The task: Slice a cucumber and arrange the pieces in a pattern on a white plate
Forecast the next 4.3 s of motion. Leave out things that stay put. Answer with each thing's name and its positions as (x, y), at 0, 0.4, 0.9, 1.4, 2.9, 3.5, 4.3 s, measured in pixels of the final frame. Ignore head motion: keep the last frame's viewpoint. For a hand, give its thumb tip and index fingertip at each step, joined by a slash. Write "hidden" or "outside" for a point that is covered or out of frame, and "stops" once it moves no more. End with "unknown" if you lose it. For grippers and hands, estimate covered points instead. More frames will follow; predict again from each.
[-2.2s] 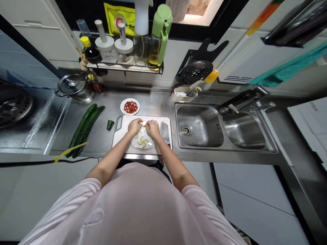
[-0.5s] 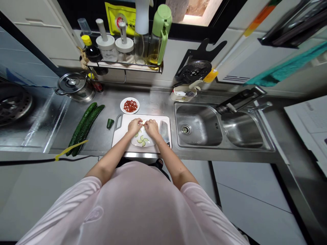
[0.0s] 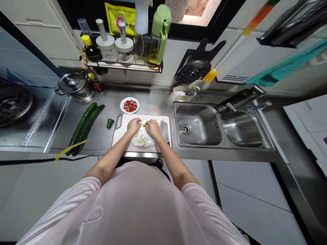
left hand: (140, 124)/(141, 122) (142, 125)/(142, 123) (142, 124)/(142, 122) (142, 124)/(143, 123) (133, 120)/(134, 118) (124, 110)/(124, 110) (126, 107)/(126, 107)
right hand: (147, 126)/(146, 125) (146, 126)/(145, 126) (145, 124)/(145, 125) (145, 125)/(145, 125) (151, 129)/(149, 129) (157, 135)/(156, 135) (159, 136)/(157, 136)

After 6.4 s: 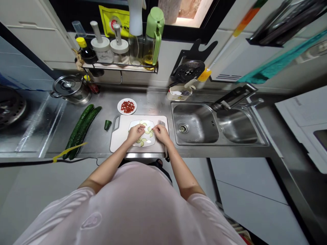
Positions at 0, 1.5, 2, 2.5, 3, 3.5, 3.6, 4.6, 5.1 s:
left hand: (144, 131)/(145, 128) (148, 135)/(150, 132) (148, 135)/(150, 132) (148, 134)/(151, 132) (147, 131)/(149, 129) (129, 116)/(130, 114) (125, 113)/(126, 112) (123, 110)/(123, 110) (125, 109)/(124, 108)
right hand: (155, 129)/(153, 130) (151, 131)/(152, 132) (152, 131)/(151, 131) (153, 131)/(152, 130) (152, 130)/(152, 131) (155, 134)/(153, 134) stops

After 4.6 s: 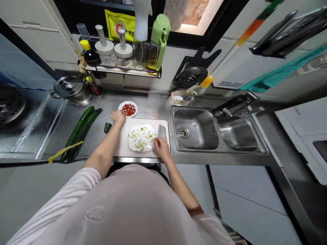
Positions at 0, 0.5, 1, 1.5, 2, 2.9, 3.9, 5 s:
small red chili slice: hidden (125, 112) (127, 112) (132, 115) (143, 126) (146, 138) (141, 146) (141, 145)
left hand: (124, 113)/(123, 113) (126, 112)/(125, 111) (127, 110)/(128, 110) (134, 114)/(133, 112) (141, 126)/(142, 122) (138, 136)/(139, 133) (139, 148)/(141, 146) (139, 148)/(142, 146)
right hand: (156, 141)/(154, 141) (155, 141)/(153, 140) (154, 141)/(152, 140) (152, 133)/(150, 132) (146, 128)/(145, 127) (148, 137)/(146, 138) (143, 144)/(143, 146) (143, 144)/(143, 145)

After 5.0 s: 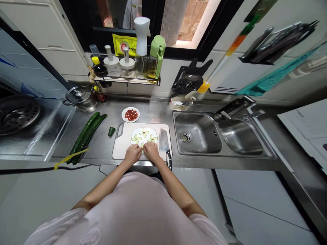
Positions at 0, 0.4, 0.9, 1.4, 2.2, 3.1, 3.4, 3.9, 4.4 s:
small red chili slice: hidden hidden hidden hidden hidden hidden (129, 114) (134, 116) (140, 122)
left hand: (141, 151)/(144, 149) (141, 150)/(143, 148) (136, 140)/(137, 139) (126, 123)/(126, 123) (127, 119)/(127, 119) (126, 116)/(127, 117) (129, 115)/(128, 115) (135, 116)/(132, 115) (141, 123)/(138, 120)
right hand: (145, 147)/(145, 148) (145, 146)/(145, 148) (151, 145)/(150, 146) (153, 144)/(152, 144) (154, 146)/(153, 146) (155, 146)/(153, 147) (154, 146)/(152, 147) (153, 146)/(151, 146) (152, 134)/(150, 134)

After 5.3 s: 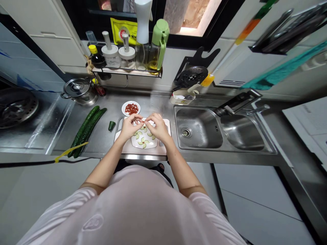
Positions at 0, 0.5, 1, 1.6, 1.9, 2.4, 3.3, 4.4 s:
small red chili slice: (144, 121) (143, 122) (141, 124) (137, 133) stops
left hand: (144, 124)/(142, 118) (142, 123)/(141, 118) (135, 125)/(135, 121) (133, 131)/(132, 127) (133, 132)/(132, 127) stops
right hand: (147, 122)/(146, 123) (146, 123)/(145, 125) (145, 125)/(143, 126) (139, 133)/(139, 134) stops

